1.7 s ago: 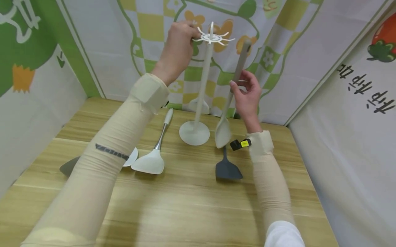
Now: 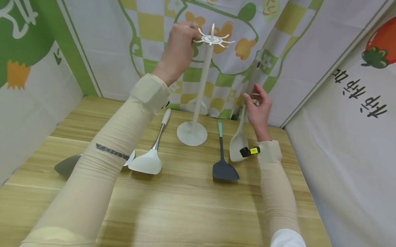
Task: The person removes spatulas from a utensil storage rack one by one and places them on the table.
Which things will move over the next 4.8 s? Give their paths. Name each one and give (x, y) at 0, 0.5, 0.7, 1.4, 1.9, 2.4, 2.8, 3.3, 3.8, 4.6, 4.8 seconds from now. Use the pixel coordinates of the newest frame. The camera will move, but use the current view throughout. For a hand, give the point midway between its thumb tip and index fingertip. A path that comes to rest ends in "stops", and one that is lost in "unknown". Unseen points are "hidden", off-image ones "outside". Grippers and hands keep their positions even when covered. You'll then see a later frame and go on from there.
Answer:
beige spatula with grey-brown handle: (245, 111) (250, 114) (251, 116) (253, 122) (252, 128) (251, 133) (249, 138) (247, 142) (246, 145) (244, 149) (244, 150)
left hand: (195, 42) (194, 42) (193, 43) (192, 43) (193, 44) (194, 44) (195, 43) (194, 44) (194, 45) (199, 49) (197, 47)
right hand: (242, 89) (249, 93) (250, 95) (252, 102) (250, 107) (248, 110) (245, 115) (242, 120) (240, 123) (235, 132) (236, 133)

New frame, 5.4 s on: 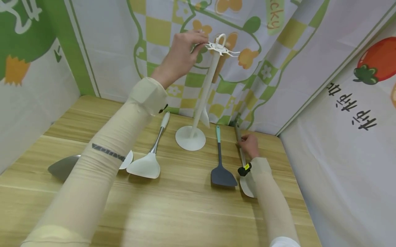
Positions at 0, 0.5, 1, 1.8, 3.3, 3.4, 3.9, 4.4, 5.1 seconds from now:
beige spatula with grey-brown handle: (243, 157) (245, 157) (245, 168) stops
white spatula with wooden handle: (210, 91) (210, 91) (210, 91) (210, 91) (220, 90) (220, 91) (220, 93) (222, 94) (225, 97)
right hand: (234, 140) (234, 141) (236, 136) (225, 90) (219, 73) (219, 73) (220, 75) (222, 76) (224, 79)

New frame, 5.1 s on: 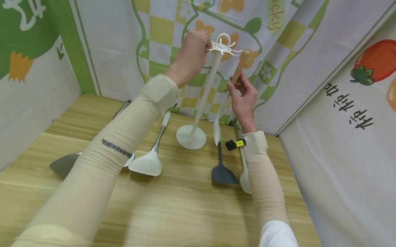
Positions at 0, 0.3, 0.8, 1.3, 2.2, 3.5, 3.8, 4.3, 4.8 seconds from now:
white spatula with wooden handle: (227, 95) (231, 98) (236, 103) (241, 107) (250, 119) (267, 132) (269, 135) (272, 140) (274, 146)
right hand: (225, 79) (229, 81) (235, 87) (239, 90) (248, 96) (262, 108) (265, 110) (267, 115) (268, 121)

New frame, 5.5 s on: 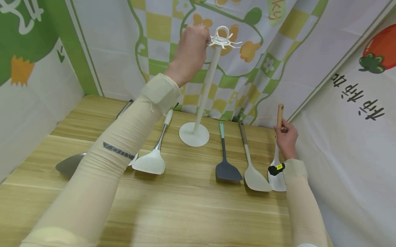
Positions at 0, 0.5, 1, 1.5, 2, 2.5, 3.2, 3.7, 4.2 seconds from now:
white spatula with wooden handle: (277, 147) (275, 150) (275, 152) (273, 152) (270, 153) stops
right hand: (271, 121) (269, 126) (268, 127) (264, 131) (259, 135) (258, 137) (257, 139) stops

